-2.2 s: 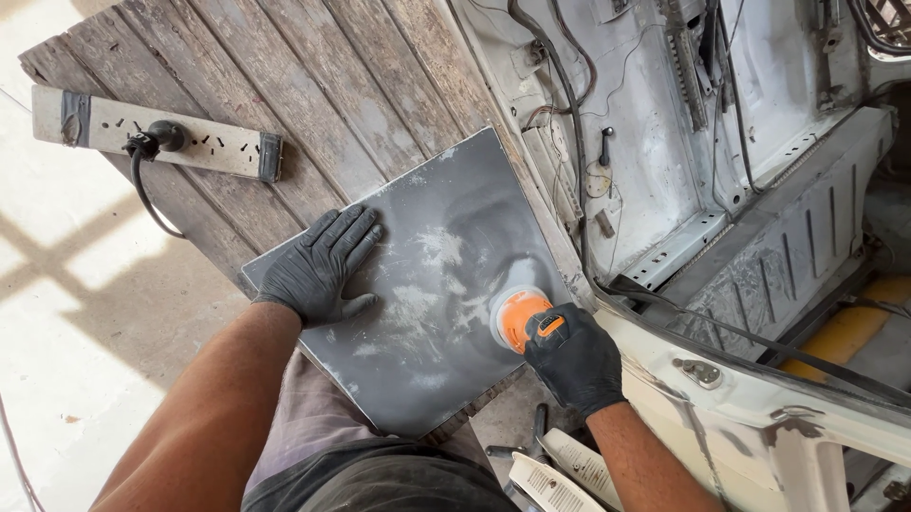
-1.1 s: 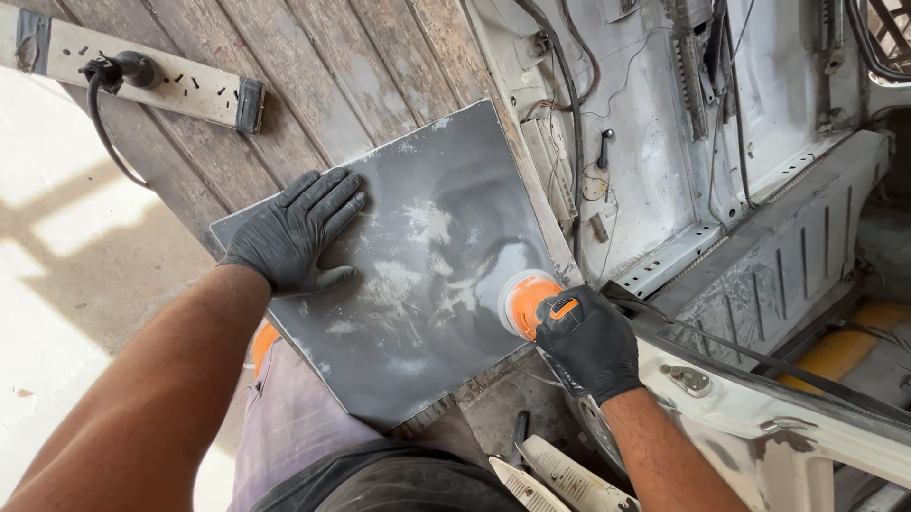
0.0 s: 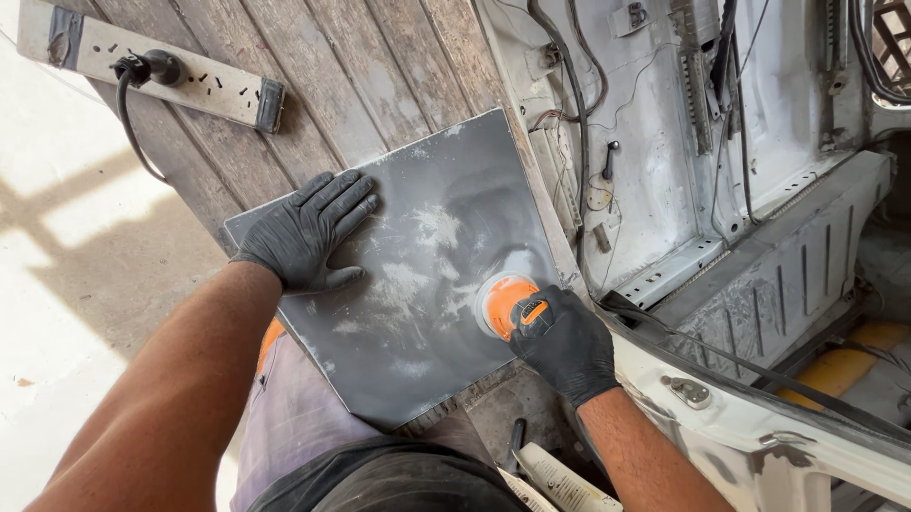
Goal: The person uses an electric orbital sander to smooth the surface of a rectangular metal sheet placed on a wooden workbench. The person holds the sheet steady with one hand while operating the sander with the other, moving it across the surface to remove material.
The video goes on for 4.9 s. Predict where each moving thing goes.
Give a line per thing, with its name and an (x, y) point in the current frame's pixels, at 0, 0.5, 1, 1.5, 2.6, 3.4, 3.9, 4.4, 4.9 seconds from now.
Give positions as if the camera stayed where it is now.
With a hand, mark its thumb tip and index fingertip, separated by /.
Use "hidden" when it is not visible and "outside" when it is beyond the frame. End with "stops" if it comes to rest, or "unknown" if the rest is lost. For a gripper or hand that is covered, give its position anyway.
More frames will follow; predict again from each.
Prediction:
orange and black orbital sander: (517, 309) (526, 306) (532, 301) (534, 298) (530, 284) (533, 273) (534, 271) (537, 279) (522, 315)
right hand: (512, 327)/(538, 299) (520, 325)/(544, 301) (526, 322)/(549, 301) (527, 318)/(549, 297) (524, 302)/(546, 283) (524, 294)/(550, 272) (527, 290)/(551, 269) (528, 299)/(551, 278) (516, 337)/(540, 311)

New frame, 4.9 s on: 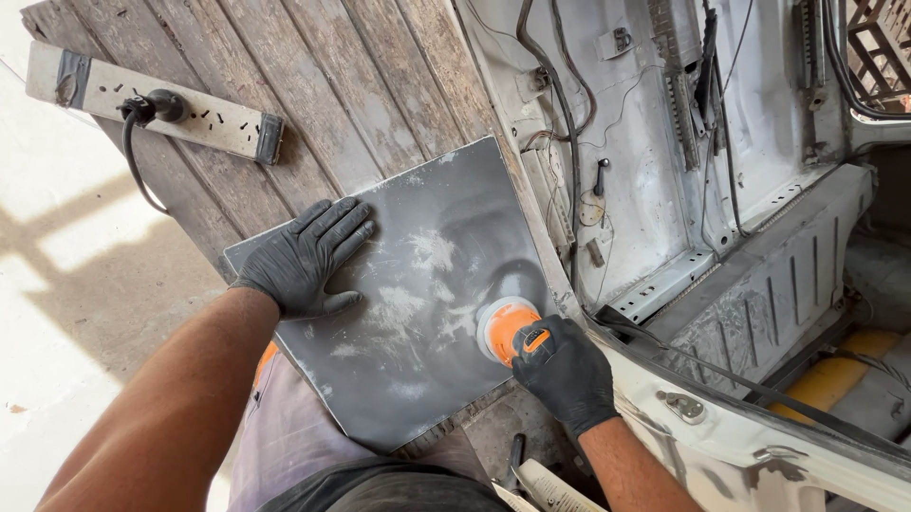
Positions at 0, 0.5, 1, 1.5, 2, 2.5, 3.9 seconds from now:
orange and black orbital sander: (518, 334) (522, 321) (511, 300) (504, 335) (507, 336) (506, 350) (518, 337)
right hand: (513, 356)/(536, 329) (513, 329)/(538, 321) (503, 297)/(537, 296) (498, 334)/(525, 333) (498, 341)/(526, 333) (499, 358)/(525, 348) (514, 342)/(540, 336)

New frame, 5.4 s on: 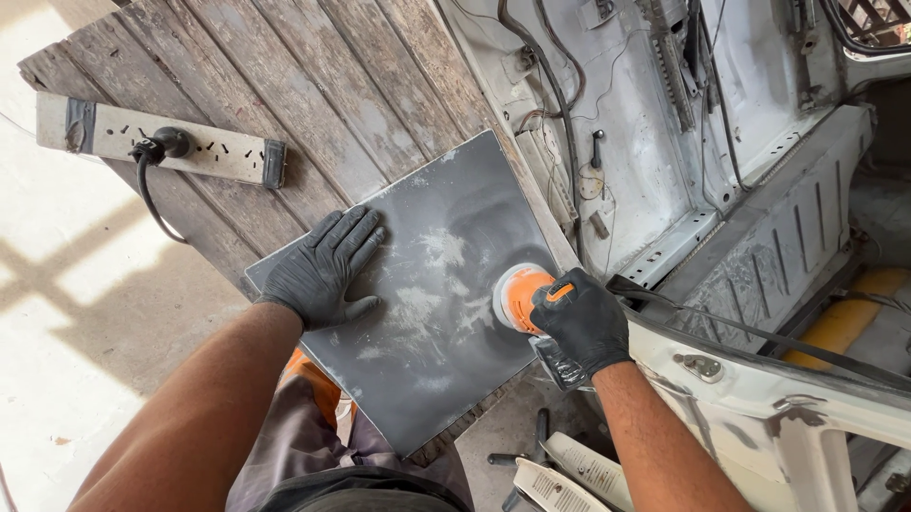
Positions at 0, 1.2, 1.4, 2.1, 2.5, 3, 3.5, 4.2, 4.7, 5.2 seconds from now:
orange and black orbital sander: (537, 300) (550, 282) (552, 295) (542, 301) (541, 276) (551, 288) (511, 317) (514, 337) (514, 313) (553, 296)
right hand: (533, 297)/(556, 294) (547, 278)/(571, 273) (548, 291)/(572, 287) (538, 295)/(563, 291) (540, 267)/(561, 268) (549, 292)/(575, 291) (503, 316)/(531, 312) (505, 344)/(530, 331) (507, 314)/(535, 306) (549, 288)/(576, 288)

